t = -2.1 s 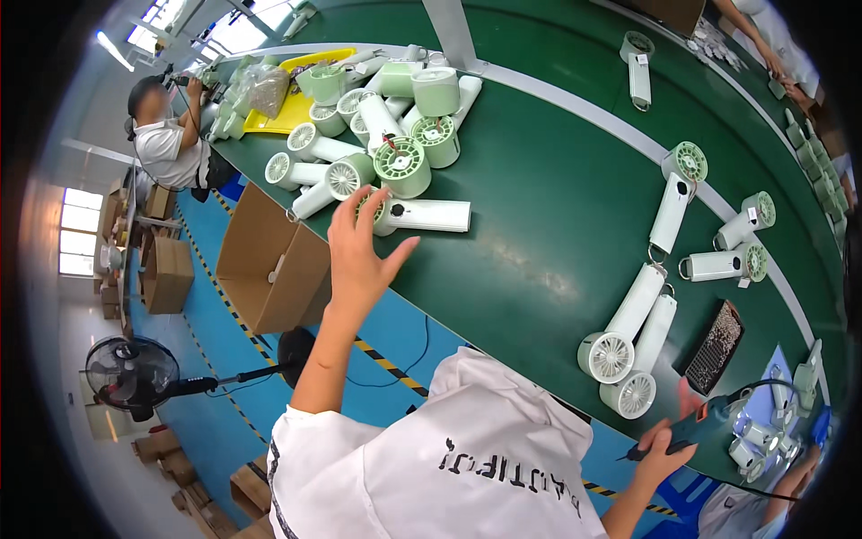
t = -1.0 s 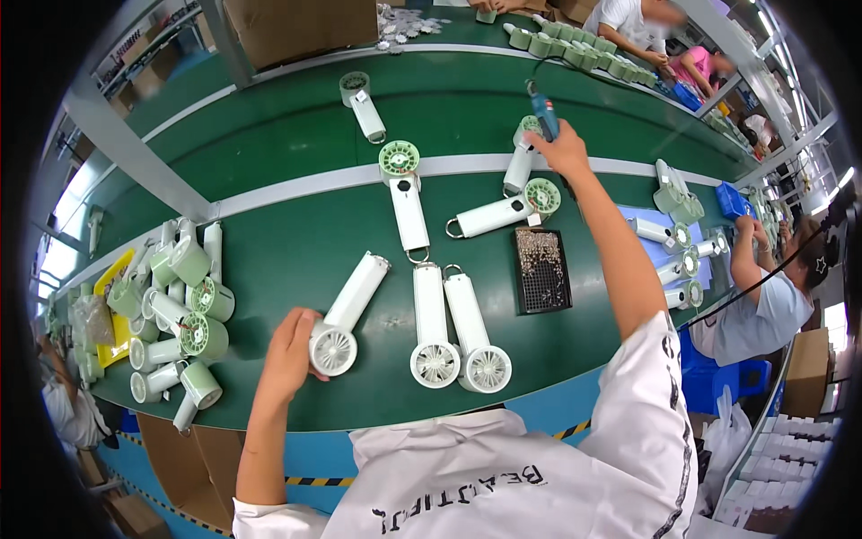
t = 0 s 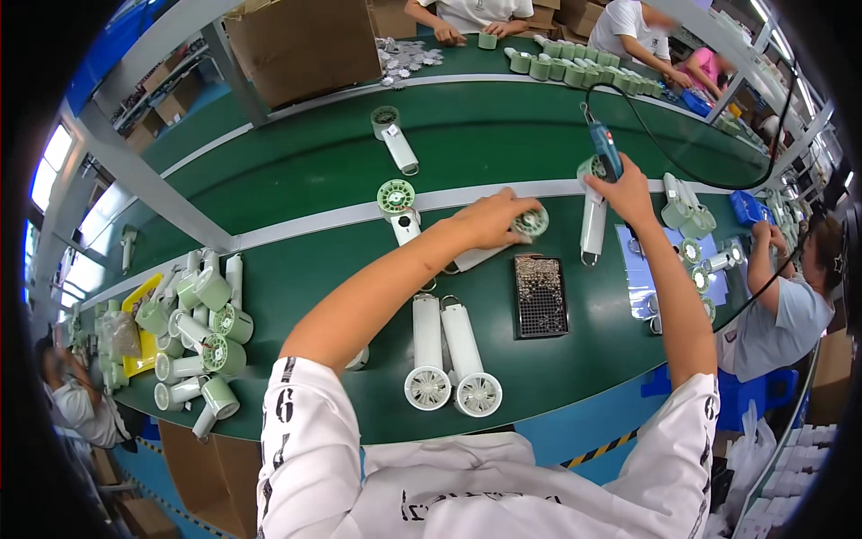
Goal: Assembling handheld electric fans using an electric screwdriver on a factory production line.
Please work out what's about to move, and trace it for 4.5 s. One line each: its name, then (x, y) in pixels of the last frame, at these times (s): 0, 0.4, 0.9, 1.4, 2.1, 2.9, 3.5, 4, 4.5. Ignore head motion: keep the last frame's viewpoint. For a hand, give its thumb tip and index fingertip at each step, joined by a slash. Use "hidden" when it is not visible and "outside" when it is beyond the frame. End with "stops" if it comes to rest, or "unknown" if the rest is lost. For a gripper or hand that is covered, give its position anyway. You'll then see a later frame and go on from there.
teal electric screwdriver: (607, 154) (478, 146) (517, 221) (529, 366) (567, 369) (550, 375) (541, 404) (539, 397) (556, 375)
white and green handheld fan: (379, 325) (373, 321) (373, 321) (403, 341) (400, 362) (400, 362) (407, 358) (412, 364) (403, 365)
white and green handheld fan: (209, 344) (209, 344) (209, 344) (209, 344) (209, 344) (344, 348) (368, 335) (376, 344) (372, 349)
white and green handheld fan: (594, 212) (481, 212) (465, 225) stops
white and green handheld fan: (496, 240) (444, 234) (435, 235) stops
left hand: (516, 243)/(542, 208) (451, 211)/(437, 169) (388, 339)/(379, 282) (449, 406)/(446, 354) (291, 366)/(253, 332) (311, 394)/(298, 352) (403, 431)/(408, 383) (419, 433)/(434, 375) (431, 439)/(440, 384)
right hand: (583, 175)/(604, 156) (467, 180)/(492, 161) (486, 254)/(505, 218) (502, 399)/(511, 350) (551, 376)/(553, 349) (535, 388)/(534, 360) (506, 427)/(528, 375) (504, 423)/(521, 380) (540, 407)/(545, 353)

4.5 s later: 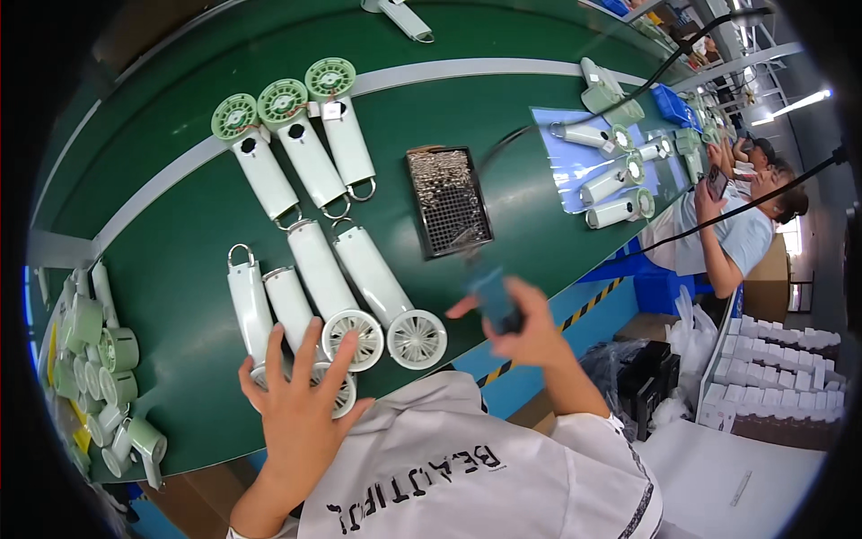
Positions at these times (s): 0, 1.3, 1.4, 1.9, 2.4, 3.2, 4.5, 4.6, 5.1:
teal electric screwdriver: (494, 299) (570, 192) (563, 186) (564, 190) (568, 194) (467, 132) (484, 135) (580, 151) (561, 131)
left hand: (365, 405)/(352, 340) (395, 293)/(390, 276) (393, 294)/(388, 276) (383, 294)/(378, 278) (382, 297)/(377, 283) (365, 254)/(362, 236) (368, 340)/(366, 283) (368, 339)/(373, 280) (375, 358)/(377, 285)
right hand: (484, 343)/(474, 271) (677, 220)/(613, 77) (675, 216)/(607, 68) (680, 233)/(611, 62) (673, 232)/(622, 81) (479, 202)/(428, 81) (493, 236)/(479, 79) (630, 215)/(596, 81) (600, 167)/(590, 79)

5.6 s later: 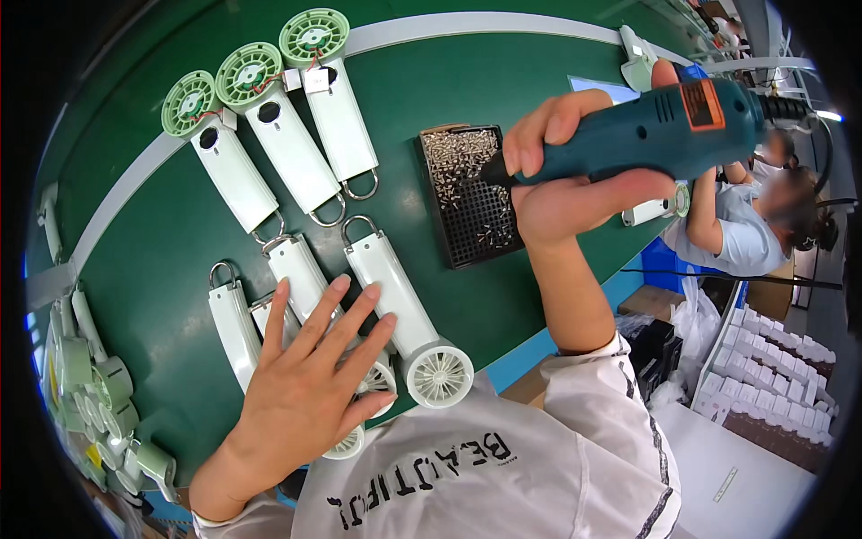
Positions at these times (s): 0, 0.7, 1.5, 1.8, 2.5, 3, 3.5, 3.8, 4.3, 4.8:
teal electric screwdriver: (633, 137) (492, 251) (318, 196) (308, 169) (647, 165) (631, 149) (632, 169) (664, 230) (333, 260) (330, 346)
left hand: (385, 398)/(386, 322) (382, 387)/(346, 327) (389, 383)/(359, 316) (373, 390)/(343, 316) (388, 424)/(361, 351) (381, 416)/(356, 349) (385, 455)/(374, 369) (388, 448)/(394, 369) (390, 417)/(392, 358) (375, 409)/(390, 360)
right hand: (681, 213)/(653, 66) (668, 468)/outside (339, 391)/(278, 30) (289, 328)/(296, 57) (720, 259)/(713, 98) (698, 230)/(677, 87) (689, 267)/(697, 96) (780, 370)/(809, 109) (548, 458)/outside (453, 484)/(196, 115)

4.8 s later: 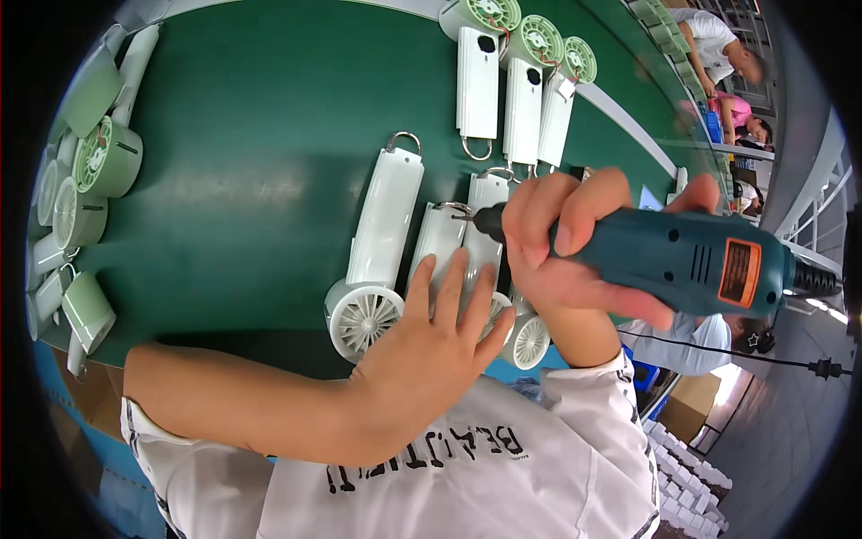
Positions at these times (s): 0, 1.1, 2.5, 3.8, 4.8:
teal electric screwdriver: (646, 251) (688, 248) (708, 235) (630, 88) (532, 123)
white and green handheld fan: (379, 251) (388, 226) (404, 237) (378, 241) (378, 255)
left hand: (452, 349)/(498, 306) (423, 353)/(414, 264) (509, 255)/(530, 233) (406, 183)/(409, 150) (398, 185)/(386, 159)
right hand: (678, 337)/(719, 165) (708, 301)/(720, 225) (765, 288)/(774, 178) (707, 198)/(636, 7) (530, 169)/(463, 36)

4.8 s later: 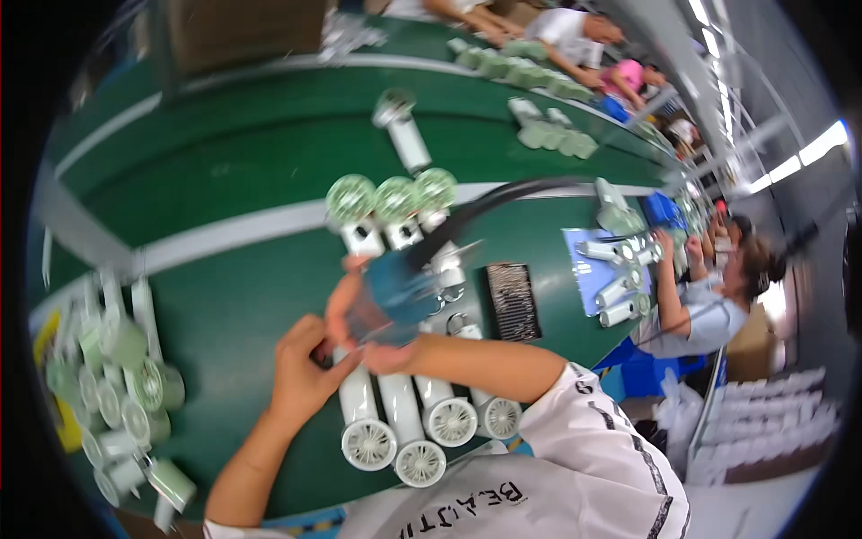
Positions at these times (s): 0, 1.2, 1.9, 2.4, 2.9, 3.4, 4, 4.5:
teal electric screwdriver: (388, 299) (565, 332) (563, 328) (561, 327) (558, 328) (568, 367) (575, 341) (499, 315)
white and green handheld fan: (405, 418) (405, 418) (397, 408) (380, 381) (365, 384) (386, 376) stops
white and green handheld fan: (436, 393) (436, 393) (436, 393) (436, 393) (436, 393) (427, 366) (494, 391) (434, 380)
white and green handheld fan: (486, 384) (486, 384) (486, 384) (486, 384) (486, 384) (486, 384) (542, 389) (469, 368)
white and green handheld fan: (360, 404) (319, 394) (340, 398) stops
left hand: (358, 353)/(342, 340) (317, 410)/(308, 382) (413, 475)/(433, 449) (363, 310)/(368, 302) (335, 338)/(339, 307) (430, 433)/(473, 410) (491, 424)/(500, 367) (420, 299)/(434, 308)
right hand: (384, 339)/(333, 258) (592, 319)/(570, 295) (586, 317)/(565, 294) (587, 317)/(566, 294) (584, 319)/(563, 296) (542, 390)/(549, 342) (556, 389)/(552, 344) (467, 299)/(472, 323)

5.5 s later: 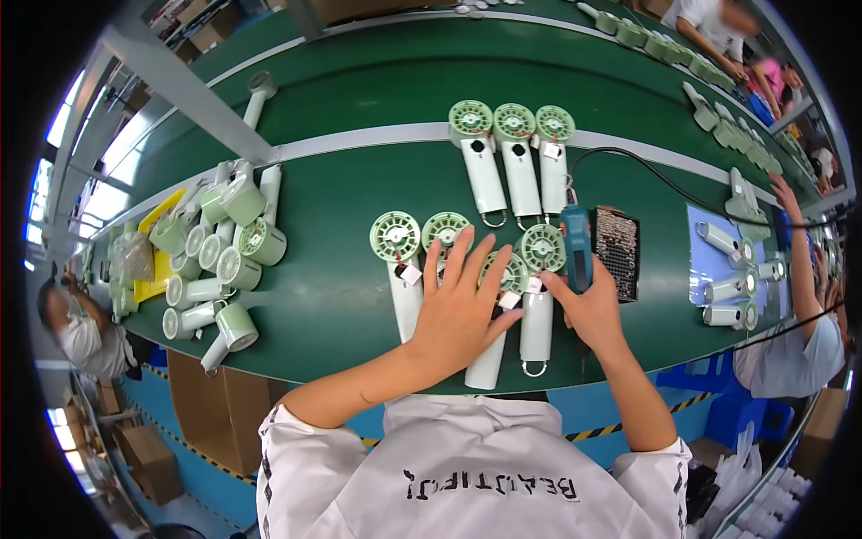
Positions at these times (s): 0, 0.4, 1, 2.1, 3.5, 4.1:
teal electric screwdriver: (578, 253) (589, 294) (561, 311) (532, 308) (731, 305) (703, 278)
white and green handheld fan: (404, 276) (404, 274) (411, 298) (426, 316) (434, 310) (434, 310)
left hand: (509, 313)/(498, 249) (484, 310)/(455, 253) (447, 272)/(421, 212) (486, 341)/(478, 285) (553, 352)/(571, 312) (565, 292)/(566, 278)
right hand: (546, 278)/(560, 259) (553, 316)/(588, 286) (516, 332)/(572, 293) (528, 336)/(557, 292) (769, 358)/(759, 264) (753, 348)/(720, 220)

